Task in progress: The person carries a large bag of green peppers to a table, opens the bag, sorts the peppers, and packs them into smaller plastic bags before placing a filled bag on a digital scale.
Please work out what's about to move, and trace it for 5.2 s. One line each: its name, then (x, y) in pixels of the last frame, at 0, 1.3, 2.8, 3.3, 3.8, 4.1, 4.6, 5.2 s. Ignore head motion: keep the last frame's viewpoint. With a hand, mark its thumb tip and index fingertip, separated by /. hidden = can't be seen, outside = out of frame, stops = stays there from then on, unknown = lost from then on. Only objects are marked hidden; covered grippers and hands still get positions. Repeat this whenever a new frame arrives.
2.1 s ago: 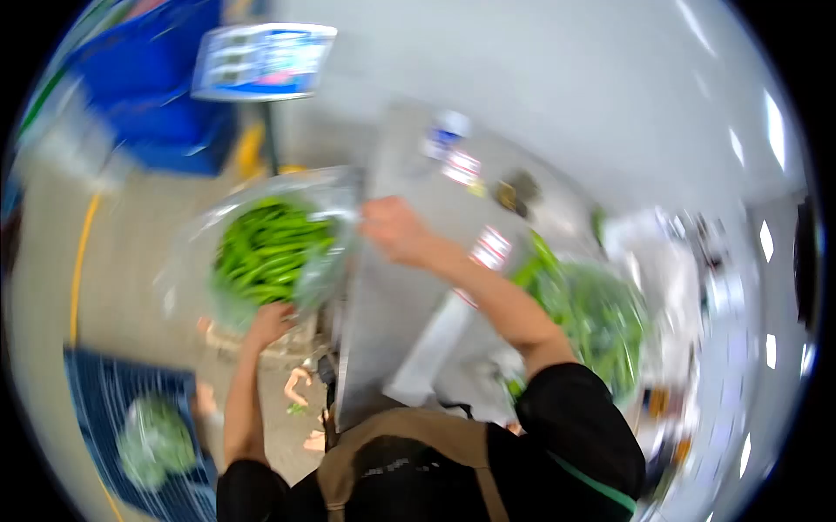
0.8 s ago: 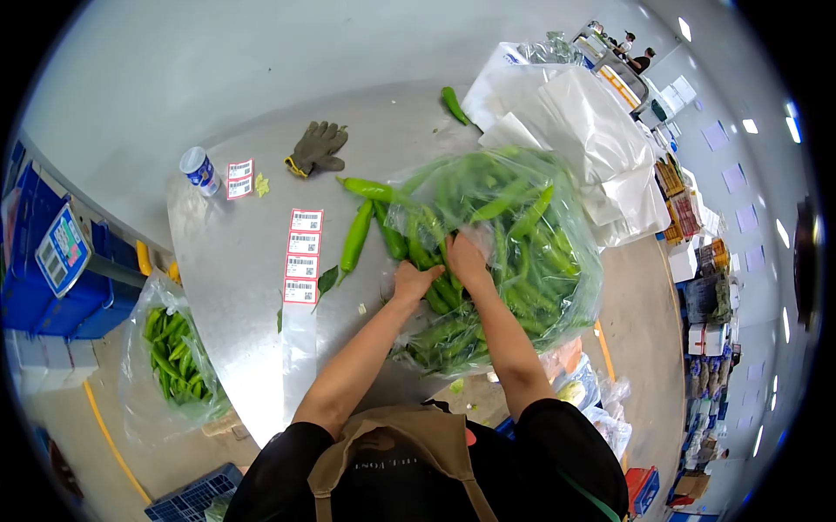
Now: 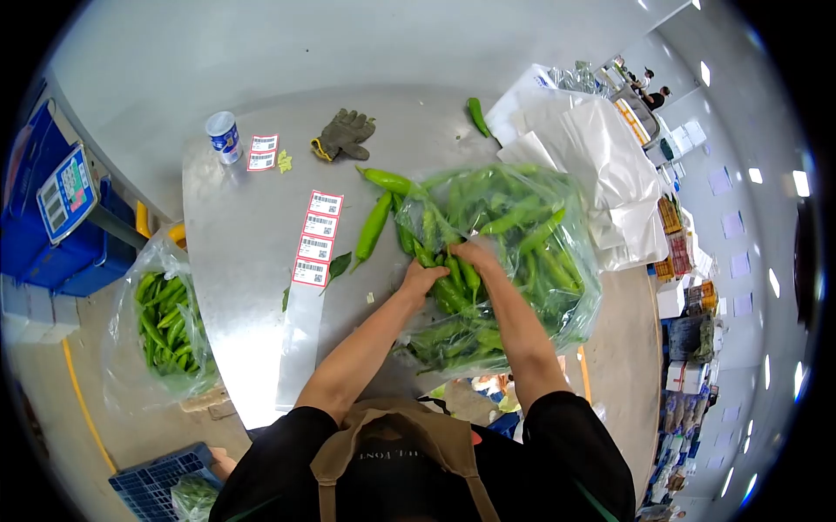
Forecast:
smaller clear bag of green peppers: (166, 320) (166, 320) (155, 334) (168, 328) stops
handful of three green peppers: (431, 264) (341, 313) hidden hidden hidden hidden hidden hidden
handful of long green peppers: (465, 271) (460, 300) (141, 342) hidden hidden hidden hidden hidden
left hand: (447, 271)/(440, 256) (312, 290)/(309, 273) (82, 353)/(84, 341) (101, 349)/(104, 336) (317, 284)/(318, 275) (385, 229)/(370, 197) (405, 209)/(382, 198) (411, 243)/(378, 231)
right hand: (446, 254)/(459, 239) (467, 323)/(455, 249) (141, 324)/(146, 320) (268, 342)/(253, 332) (469, 264)/(473, 257) (456, 232)/(487, 233) (464, 214)/(463, 226) (436, 247)/(445, 225)

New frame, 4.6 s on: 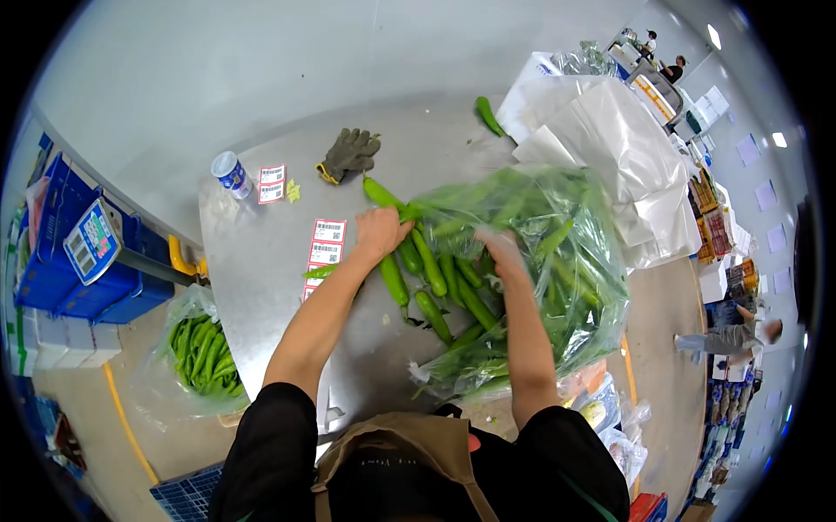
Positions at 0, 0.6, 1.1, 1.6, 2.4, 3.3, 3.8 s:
large bunch of green peppers: (415, 251) (421, 263) (415, 272) (370, 279) (211, 394) hidden hidden
handful of green peppers: hidden hidden hidden hidden hidden (319, 322) (361, 302)
left hand: (412, 228)/(388, 219) (420, 263)/(387, 253) (414, 265)/(402, 252) (380, 332)/(356, 281) (207, 404)/(213, 391) (167, 387)/(158, 388) (362, 302)/(346, 286)
right hand: (473, 227)/(477, 238) (446, 264)/(458, 238) (430, 275)/(446, 257) (394, 328)/(408, 268) (207, 398)/(208, 382) (254, 375)/(244, 356) (381, 375)/(376, 361)

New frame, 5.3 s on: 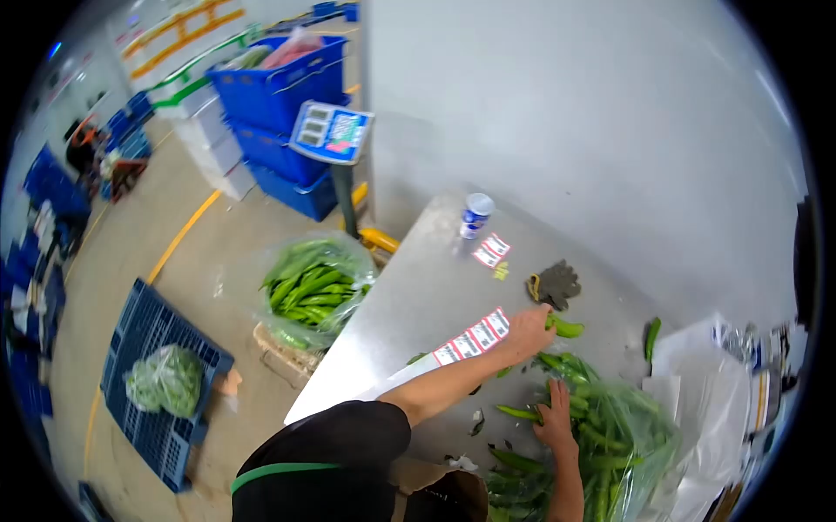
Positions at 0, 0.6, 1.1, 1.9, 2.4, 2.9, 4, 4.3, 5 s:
large clear bag of green peppers: (611, 450) (611, 450) (611, 450) (611, 450) (611, 450) (611, 450) (577, 481) (584, 476) (599, 459)
smaller clear bag of green peppers: (313, 287) (313, 287) (313, 291) (290, 277) (316, 287) (312, 286) (315, 302) stops
handful of green peppers: (555, 329) (301, 316) (307, 284) hidden hidden hidden hidden hidden hidden
handful of green peppers: (536, 415) (526, 422) (431, 372) (300, 273) hidden hidden hidden hidden hidden
left hand: (550, 323)/(545, 310) (287, 305)/(289, 309) (280, 265)/(270, 272) (242, 228)/(243, 227) (281, 306)/(278, 284) (290, 312)/(289, 309) (443, 515)/(482, 504) (480, 511)/(508, 508) (487, 480)/(508, 447)
right hand: (536, 423)/(540, 408) (526, 436)/(525, 420) (419, 388)/(424, 356) (316, 255)/(329, 270) (352, 357)/(350, 355) unknown

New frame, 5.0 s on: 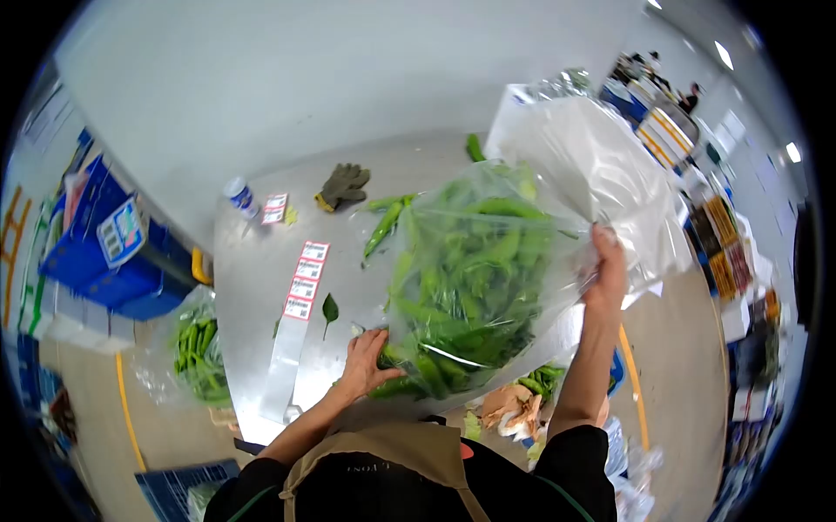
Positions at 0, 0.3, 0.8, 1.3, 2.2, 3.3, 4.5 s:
large clear bag of green peppers: (477, 274) (447, 249) (472, 240) (451, 247) (504, 208) (502, 230) (502, 230)
left hand: (400, 371)/(386, 332) (379, 358)/(349, 323) (382, 377)/(359, 339) (374, 348)/(373, 348) (431, 249)/(424, 243) (251, 391)/(240, 384) (371, 366)/(374, 350)
right hand: (597, 224)/(597, 230) (591, 113)/(591, 110) (619, 75)/(614, 73) (625, 42)/(621, 45) (650, 114)/(647, 114) (427, 355)/(432, 353) (383, 370)/(391, 358)

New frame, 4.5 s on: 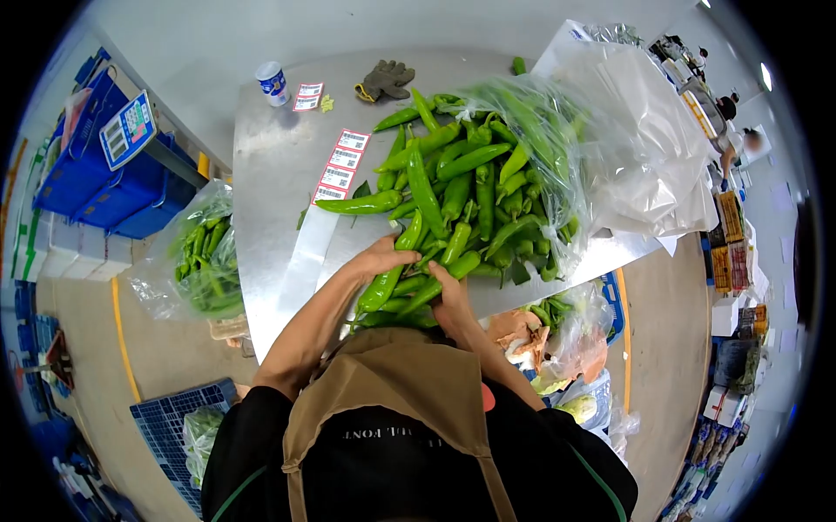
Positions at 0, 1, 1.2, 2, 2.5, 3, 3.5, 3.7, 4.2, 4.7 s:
bunch of long green peppers: (411, 277) (387, 273) (390, 271) (363, 272) (303, 262) (212, 294) (194, 282) (201, 281) (201, 278) (208, 273)
left hand: (418, 258)/(418, 244) (387, 263)/(372, 255) (391, 271)/(377, 263) (346, 267)/(336, 264) (286, 228)/(289, 218) (158, 288)/(152, 288) (211, 305)/(207, 300) (220, 323)/(218, 316) (208, 318)/(210, 314) (224, 330)/(220, 322)
right hand: (431, 263)/(437, 253) (406, 280)/(418, 259) (399, 254)/(404, 238) (407, 302)/(382, 276) (309, 285)/(302, 265) (211, 304)/(213, 298) (192, 289)/(199, 291) (198, 284)/(205, 291) (196, 278)/(204, 287) (197, 263)/(202, 273)

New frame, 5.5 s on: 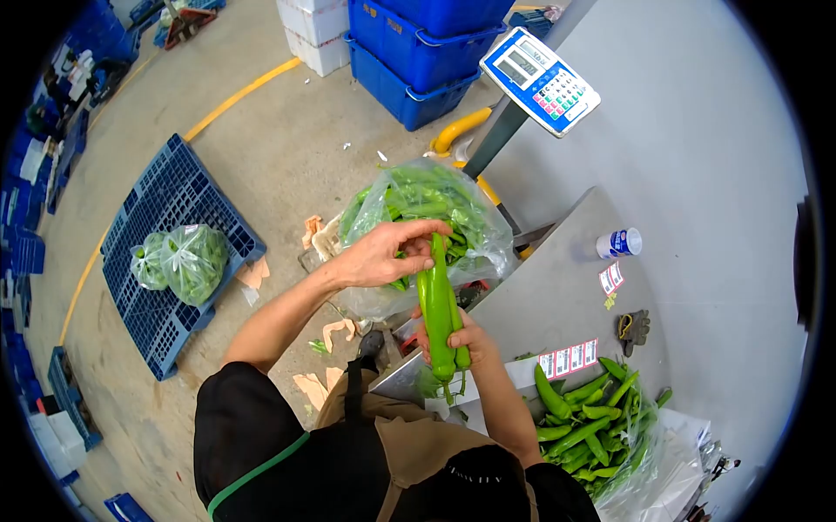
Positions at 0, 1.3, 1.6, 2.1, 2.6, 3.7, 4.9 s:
smaller clear bag of green peppers: (425, 222) (425, 222) (425, 222) (425, 222) (426, 232) (474, 295) (474, 295)
bunch of long green peppers: (441, 311) (454, 387) (451, 382) (444, 329) (417, 257) hidden hidden
single green pepper: hidden hidden hidden hidden hidden (495, 480) (522, 444)
left hand: (427, 265)/(444, 234) (403, 370)/(422, 363) (401, 360)/(422, 355) (394, 266)/(400, 255) (376, 299)/(386, 287) (476, 452)/(493, 446) (507, 424)/(509, 418)
right hand: (453, 343)/(419, 310) (470, 415)/(443, 383) (473, 414)/(443, 376) (451, 331)/(436, 322) (435, 248)/(427, 260) outside (498, 477)/(528, 465)

